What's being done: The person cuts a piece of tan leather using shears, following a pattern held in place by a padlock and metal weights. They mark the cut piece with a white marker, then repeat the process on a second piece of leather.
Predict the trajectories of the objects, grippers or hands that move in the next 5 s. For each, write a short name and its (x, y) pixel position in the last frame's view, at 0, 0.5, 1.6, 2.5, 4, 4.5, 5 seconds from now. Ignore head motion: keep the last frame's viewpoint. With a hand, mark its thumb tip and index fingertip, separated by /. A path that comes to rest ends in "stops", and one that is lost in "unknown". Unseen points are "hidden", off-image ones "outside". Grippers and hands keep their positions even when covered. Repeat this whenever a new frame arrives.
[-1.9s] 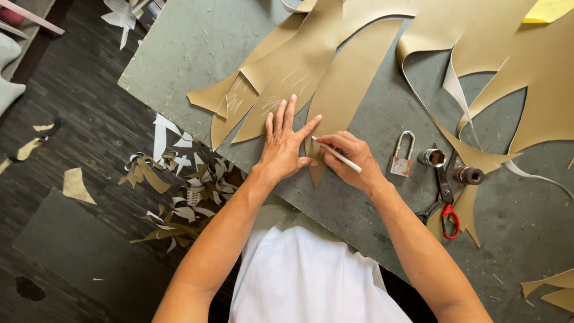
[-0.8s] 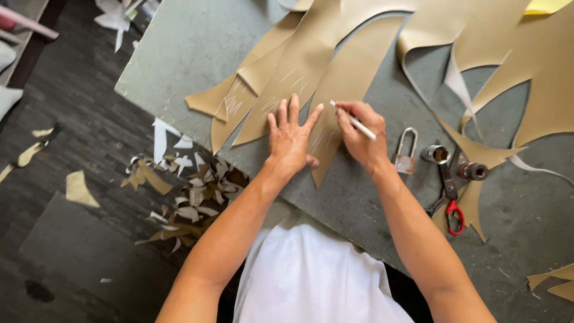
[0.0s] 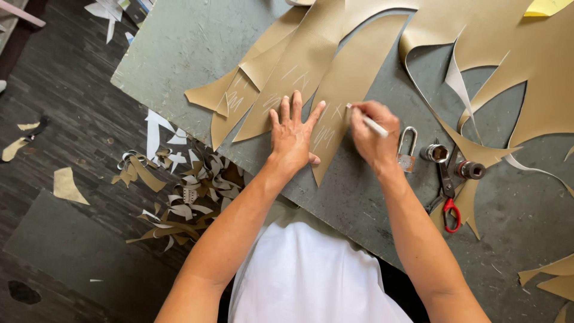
white marker pen: (369, 121) (383, 146) (352, 147) outside outside outside outside
bunch of cut tan leather pieces: (305, 74) (305, 74) (322, 113) outside outside hidden hidden
left hand: (317, 165)/(324, 102) (279, 88)/(273, 69) (266, 74)/(260, 74) outside outside outside (521, 277)/(535, 266)
right hand: (356, 112)/(354, 111) (376, 119)/(371, 118) (338, 133)/(343, 126) outside outside outside outside

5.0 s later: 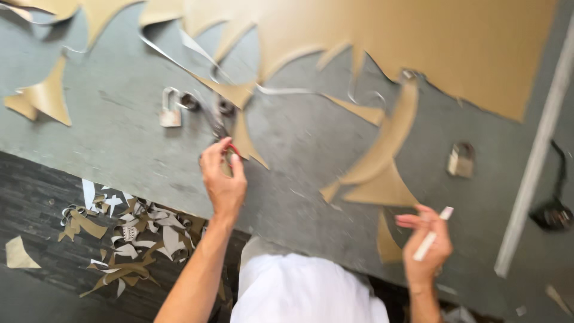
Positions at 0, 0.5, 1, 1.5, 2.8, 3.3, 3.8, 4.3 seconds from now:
white marker pen: (432, 234) (253, 106) (262, 106) (429, 173) (573, 244) outside outside outside
red and black shears: (222, 136) (233, 128) (244, 108) (398, 164) outside stops
silver long-shackle padlock: (170, 109) (204, 87) (217, 93) (283, 166) outside stops
shiny metal socket weight: (188, 101) (216, 93) (211, 93) (273, 155) hidden outside stops
dark metal socket weight: (225, 109) (235, 104) (245, 100) (410, 153) outside stops
brass padlock: (461, 161) (461, 161) (461, 161) (461, 161) (483, 186) (540, 204) (561, 182) (561, 182)
curved tan leather strip: (387, 144) (387, 144) (387, 144) (387, 144) (387, 144) (387, 144) (387, 158) (364, 174)
triangular tan leather scrap: (386, 189) (386, 189) (386, 189) (386, 189) (386, 189) (386, 189) (353, 210) (326, 221)
left hand: (235, 155)/(228, 137) (223, 95)/(207, 73) (223, 92)/(207, 76) (284, 149)/(281, 147) (533, 220)/(533, 193) outside (396, 211)/(394, 188) (355, 222)/(352, 199)
right hand: (420, 213)/(416, 205) (224, 118)/(243, 79) (241, 113)/(247, 93) (389, 167)/(405, 148) outside outside outside outside

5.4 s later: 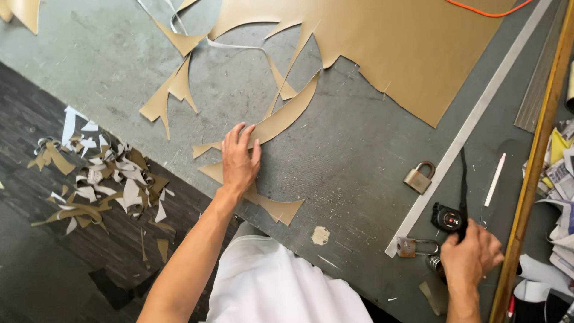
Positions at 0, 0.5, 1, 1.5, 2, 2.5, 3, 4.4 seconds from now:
red and black shears: (463, 224) (469, 230) (421, 163) (363, 85) (390, 122) (381, 60) (355, 30) (337, 19)
curved tan leather strip: (274, 123) (275, 107) (275, 107) (275, 107) (275, 107) (270, 83) (267, 37) (267, 37)
left hand: (256, 142)/(252, 126) (271, 72)/(271, 48) (227, 65)/(225, 56) (151, 88)/(151, 94) (324, 78)/(316, 66) (350, 67)/(345, 67) (335, 74)/(338, 66) (307, 47)/(293, 18)
right hand: (457, 236)/(468, 226) (466, 247)/(481, 240) unknown

